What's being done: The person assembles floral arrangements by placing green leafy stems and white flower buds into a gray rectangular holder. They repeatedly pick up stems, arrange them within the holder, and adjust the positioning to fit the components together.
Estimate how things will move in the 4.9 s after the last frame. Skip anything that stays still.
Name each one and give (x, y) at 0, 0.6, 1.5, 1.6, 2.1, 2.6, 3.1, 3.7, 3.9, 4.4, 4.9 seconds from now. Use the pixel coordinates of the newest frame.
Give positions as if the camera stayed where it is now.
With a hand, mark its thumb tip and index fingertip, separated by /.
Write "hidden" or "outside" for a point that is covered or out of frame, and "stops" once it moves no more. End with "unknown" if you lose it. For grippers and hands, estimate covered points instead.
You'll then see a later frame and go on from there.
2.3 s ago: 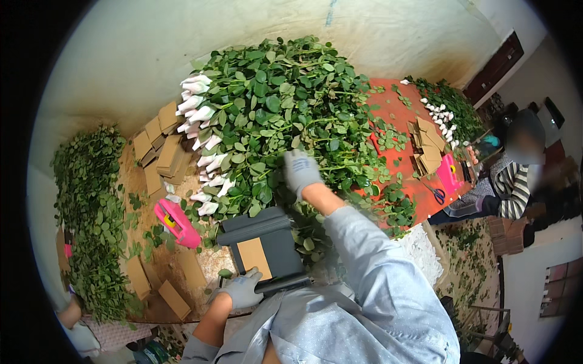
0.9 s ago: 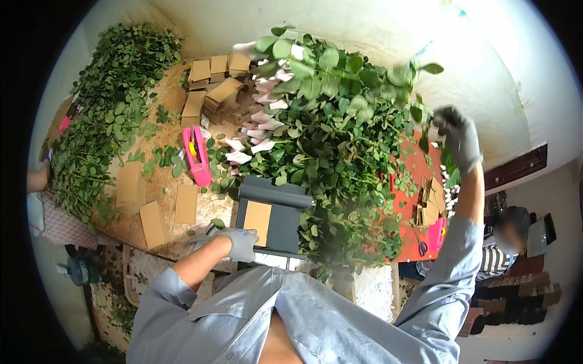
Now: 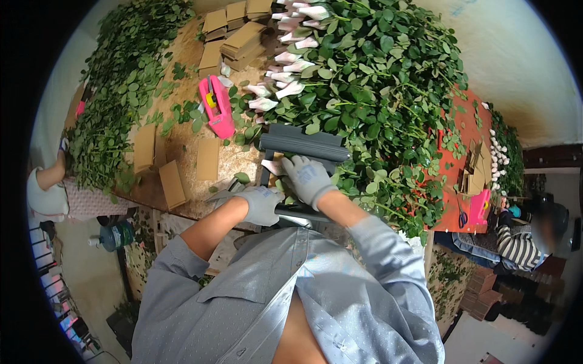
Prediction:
leafy rose stem: (346, 186) (337, 206) (337, 204) (337, 204) (338, 204) (334, 206) (337, 204) (329, 202) stops
leafy rose stem: hidden hidden hidden hidden hidden hidden hidden (359, 110) (361, 104) (387, 44) outside
white mesh bud sleeve: (272, 167) (274, 203) (221, 156) stops
white mesh bud sleeve: hidden hidden hidden hidden hidden hidden hidden (285, 92) (285, 92) (286, 68) outside
left hand: (275, 217)/(280, 197) (264, 202)/(261, 196) (260, 196)/(265, 185) (258, 198)/(264, 187) (257, 197)/(263, 180) (263, 192)/(270, 178) (272, 219)/(281, 208) (266, 220)/(275, 207) (268, 219)/(278, 208) (276, 218)/(283, 207) (277, 216)/(284, 210)
right hand: (291, 177)/(289, 163) (291, 199)/(284, 193) (292, 201)/(285, 196) (292, 201)/(284, 196) (291, 202)/(285, 197) (286, 203)/(282, 200) (290, 196)/(283, 189) (376, 124)/(379, 117) (384, 118)/(384, 112) (422, 39)/(420, 35) (532, 72)/(530, 55)

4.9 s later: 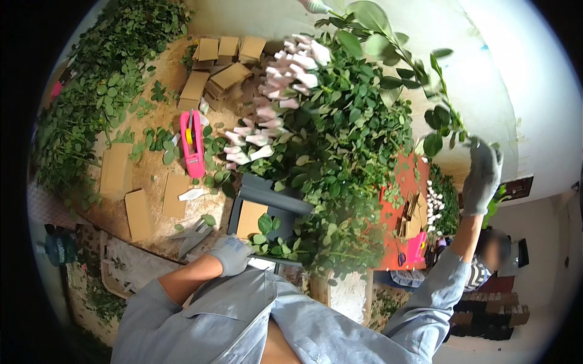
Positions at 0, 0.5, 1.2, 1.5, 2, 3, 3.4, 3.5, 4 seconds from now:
leafy rose stem: (414, 68) (306, 241) (291, 237) (290, 239) (289, 237) (290, 234) (302, 221) (303, 220) (287, 230)
white mesh bud sleeve: (314, 5) (242, 231) (231, 234) (230, 233) (233, 228) (191, 208) stops
left hand: (245, 258)/(249, 253) (245, 260)/(249, 254) (242, 262)/(248, 251) (237, 239)/(234, 228) (217, 224)/(215, 223) (243, 258)/(245, 252) (250, 235)/(245, 233) (250, 235)/(245, 232) (243, 260)/(247, 250)
right hand: (472, 152)/(474, 141) (363, 252)/(363, 246) (254, 236)/(248, 229) (253, 234)/(246, 225) (255, 230)/(252, 224) (255, 237)/(248, 228) (259, 228)/(251, 215) (259, 228)/(252, 215) (251, 234)/(246, 225)

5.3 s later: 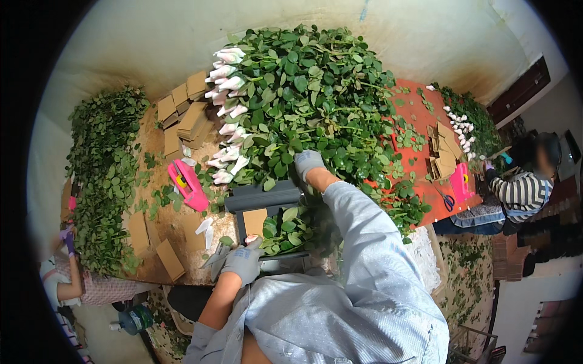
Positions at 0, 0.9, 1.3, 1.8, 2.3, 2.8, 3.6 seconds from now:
leafy rose stem: (296, 159) (286, 111) (296, 231) (288, 225) (306, 220) (306, 224) (307, 227)
white mesh bud sleeve: hidden (184, 134) (245, 242) (251, 234) (252, 230) (253, 233) (217, 235)
left hand: (258, 264)/(260, 258) (261, 265)/(261, 258) (261, 264)/(262, 259) (264, 267)/(261, 268) (264, 268)/(265, 258) (248, 238)/(246, 231) (253, 258)/(258, 249)
right hand: (300, 164)/(300, 163) (346, 102)/(334, 94) (340, 228)/(334, 221) (325, 222)/(321, 212) (270, 228)/(265, 221) (272, 231)/(267, 227) (266, 236)/(266, 230)

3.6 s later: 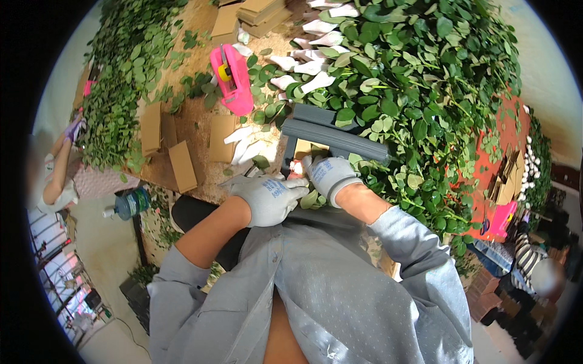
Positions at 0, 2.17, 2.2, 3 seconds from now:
left hand: (291, 202)/(300, 190) (294, 190)/(306, 180) stops
right hand: (314, 174)/(315, 166) (462, 183)/(461, 171) (456, 186)/(454, 175) (326, 155)/(320, 138)

